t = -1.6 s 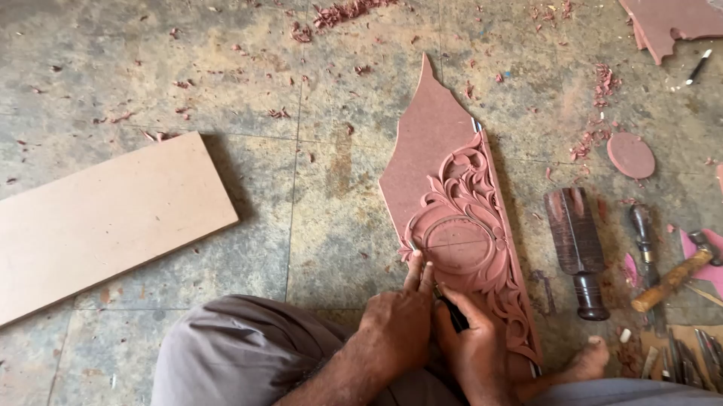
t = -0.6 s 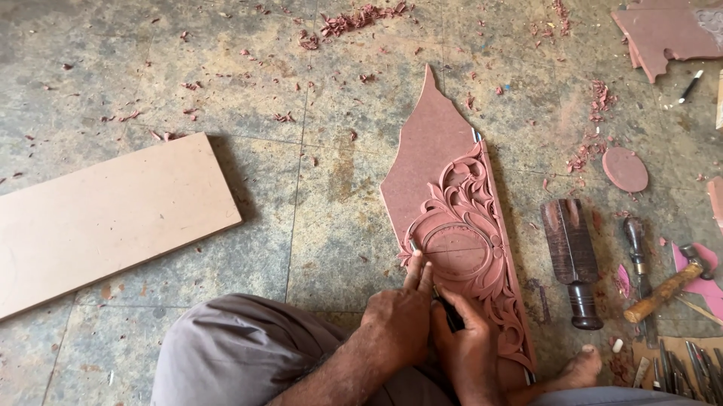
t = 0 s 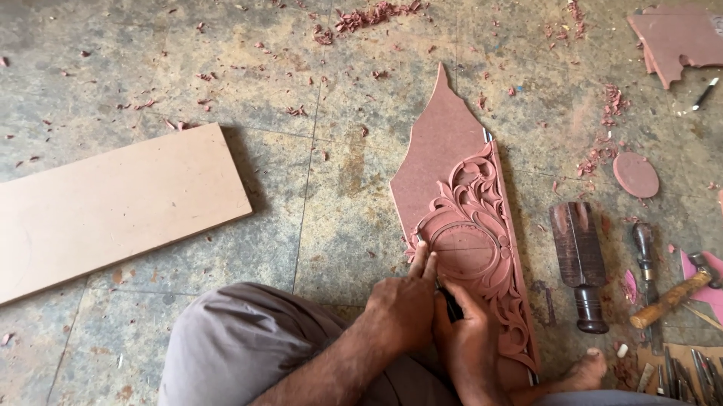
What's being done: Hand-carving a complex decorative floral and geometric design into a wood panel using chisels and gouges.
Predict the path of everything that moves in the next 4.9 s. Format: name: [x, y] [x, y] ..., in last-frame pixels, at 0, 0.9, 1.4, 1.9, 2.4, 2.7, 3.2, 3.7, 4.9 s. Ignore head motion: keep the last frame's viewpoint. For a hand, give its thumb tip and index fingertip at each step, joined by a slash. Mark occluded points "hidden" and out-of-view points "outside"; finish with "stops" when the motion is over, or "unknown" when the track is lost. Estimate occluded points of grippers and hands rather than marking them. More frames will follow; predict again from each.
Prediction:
black-handled carving gouge: [439, 285] [441, 290] [439, 297] [440, 298] [453, 296] [444, 297] [442, 301] [446, 289] [440, 303]
left hand: [423, 322]/[428, 260] [419, 319]/[431, 274] [421, 341]/[427, 273] [433, 357]/[430, 277] [401, 289]/[401, 231] [410, 310]/[437, 269] [427, 337]/[438, 278] [422, 330]/[438, 258] [410, 350]/[433, 275]
right hand: [438, 301]/[442, 279] [468, 323]/[451, 291] [448, 312]/[449, 290] [443, 315]/[448, 293] [457, 312]/[461, 290] [445, 315]/[448, 293] [443, 312]/[445, 294] [442, 299]/[443, 282] [441, 315]/[444, 298]

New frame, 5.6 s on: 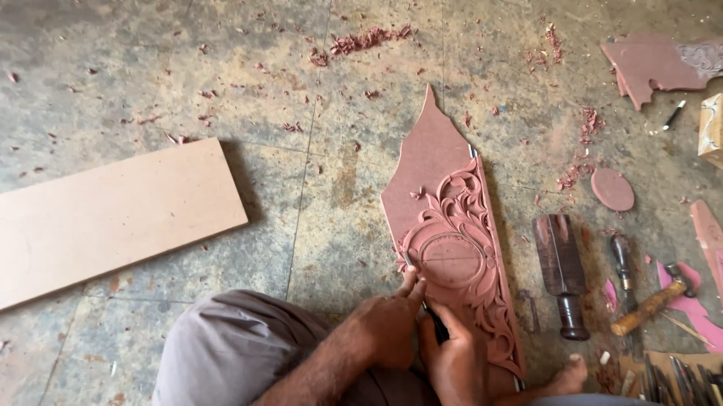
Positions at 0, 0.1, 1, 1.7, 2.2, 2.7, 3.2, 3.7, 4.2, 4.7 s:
black-handled carving gouge: [424, 302] [422, 299] [424, 282] [417, 296] [438, 303] [426, 305] [425, 310] [424, 305] stops
left hand: [399, 347]/[417, 278] [400, 345]/[416, 274] [400, 331]/[421, 259] [399, 340]/[413, 269] [388, 314]/[408, 251] [419, 289]/[416, 300] [420, 291]/[413, 296] [421, 287]/[412, 294] [418, 289]/[410, 300] [421, 283]/[411, 289]
right hand: [425, 320]/[427, 301] [423, 313]/[427, 295] [428, 302]/[430, 281] [418, 307]/[421, 292] [439, 321]/[443, 300] [429, 326]/[430, 303] [427, 331]/[430, 306] [424, 328]/[429, 301] [423, 327]/[426, 304] [424, 315]/[425, 298]

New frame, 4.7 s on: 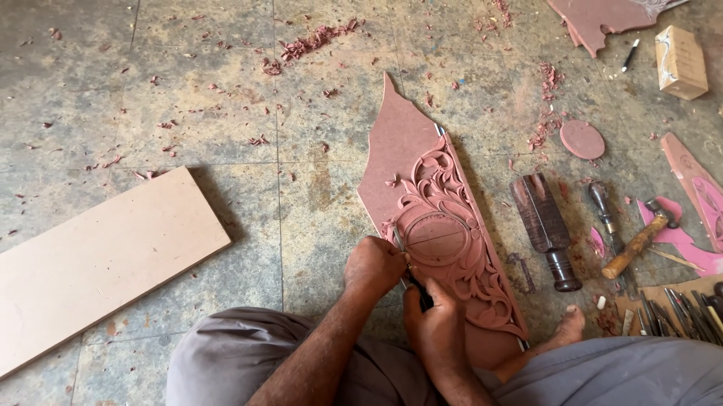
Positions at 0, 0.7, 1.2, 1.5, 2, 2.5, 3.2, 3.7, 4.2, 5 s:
black-handled carving gouge: [412, 277] [408, 282] [412, 268] [408, 278] [409, 277] [410, 267] [404, 275] [431, 282] [416, 276] [413, 271]
left hand: [408, 259]/[400, 267] [394, 281]/[388, 282] [402, 252]/[401, 267] [392, 285]/[391, 282] [410, 260]/[403, 275] [405, 250]/[401, 267] [384, 288]/[387, 280] [391, 287]/[385, 276] [395, 276]/[385, 287] [413, 255]/[398, 276]
right hand: [413, 287]/[412, 271] [412, 295]/[412, 277] [413, 286]/[409, 276] [413, 290]/[413, 270] [414, 292]/[414, 272] [412, 283]/[411, 264] [406, 285]/[405, 267] [434, 300]/[437, 279] [421, 295]/[422, 278] [419, 300]/[421, 274]

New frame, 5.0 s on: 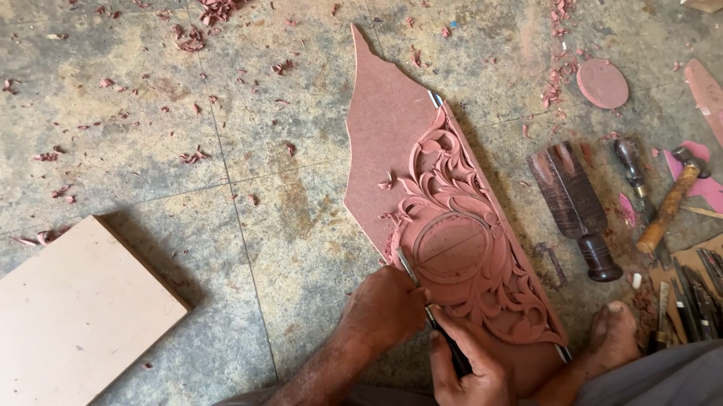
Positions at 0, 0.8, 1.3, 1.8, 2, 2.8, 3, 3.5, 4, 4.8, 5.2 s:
black-handled carving gouge: [428, 307] [430, 300] [429, 304] [430, 288] [423, 303] [420, 304] [422, 311] [447, 299] [426, 304] [423, 302] [424, 291]
left hand: [428, 293]/[414, 322] [429, 288]/[418, 315] [430, 292]/[419, 325] [425, 268]/[418, 292] [426, 290]/[417, 325] [421, 314]/[407, 327] [409, 335]/[395, 327] [361, 201]/[371, 203] [423, 288]/[416, 312] [423, 284]/[417, 310] [423, 277]/[416, 300]
right hand: [439, 338]/[435, 304] [440, 330]/[436, 304] [442, 333]/[438, 309] [437, 310]/[436, 288] [436, 333]/[431, 301] [433, 335]/[427, 307] [436, 344]/[429, 315] [453, 326]/[452, 304] [436, 332]/[431, 308] [430, 329]/[428, 300] [434, 321]/[431, 293]

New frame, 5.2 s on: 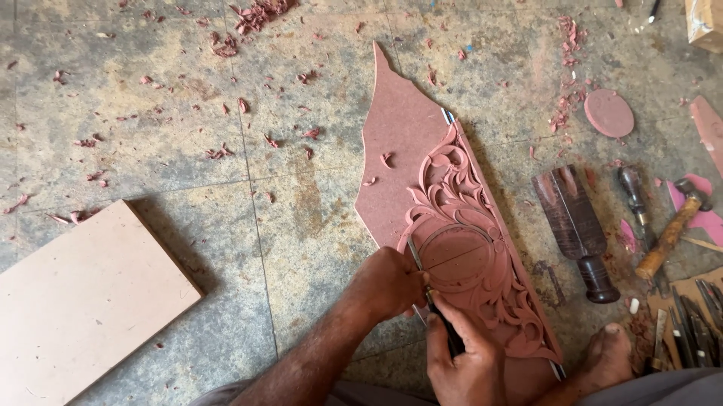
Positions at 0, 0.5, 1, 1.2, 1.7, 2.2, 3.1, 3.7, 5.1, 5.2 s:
black-handled carving gouge: [428, 292] [423, 298] [427, 307] [425, 292] [424, 298] [424, 296] [427, 293] [435, 283] stops
left hand: [428, 278]/[420, 300] [423, 282]/[416, 307] [425, 307]/[415, 315] [424, 283]/[418, 302] [424, 287]/[417, 311] [423, 280]/[417, 300] [427, 280]/[419, 304] [433, 264]/[428, 288] stops
right hand: [436, 321]/[435, 294] [430, 326]/[430, 297] [435, 334]/[432, 310] [430, 318]/[430, 293] [432, 329]/[430, 299] [429, 318]/[431, 296] [432, 316]/[433, 297] [441, 309]/[439, 290] stops

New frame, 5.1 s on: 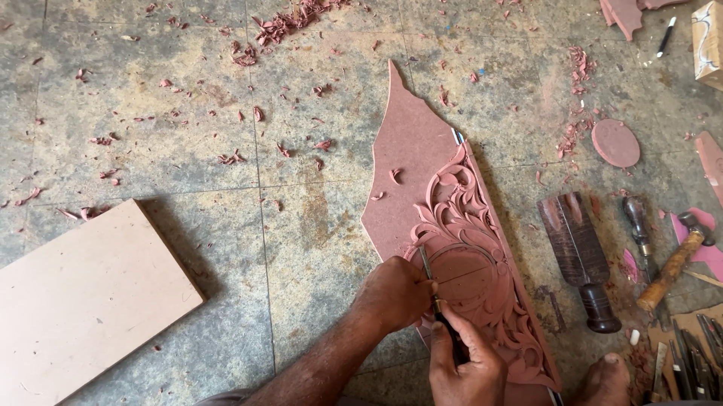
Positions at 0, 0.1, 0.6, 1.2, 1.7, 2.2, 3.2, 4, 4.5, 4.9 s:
black-handled carving gouge: [436, 301] [437, 299] [449, 298] [438, 317] [424, 322] [421, 317] [425, 305] [419, 324] [420, 309] [420, 323]
left hand: [436, 283]/[432, 308] [437, 283]/[430, 307] [434, 270]/[426, 293] [414, 289]/[407, 308] [428, 318]/[413, 338] [423, 298]/[418, 322] [426, 291]/[421, 316] [419, 307]/[416, 330] [421, 292]/[419, 315] [419, 309]/[417, 335]
right hand: [441, 330]/[440, 310] [442, 327]/[443, 308] [449, 321]/[453, 303] [444, 342]/[443, 319] [433, 352]/[430, 323] [432, 347]/[429, 321] [435, 337]/[433, 315] [430, 363]/[433, 330] [430, 336]/[429, 314] [432, 354]/[430, 322]

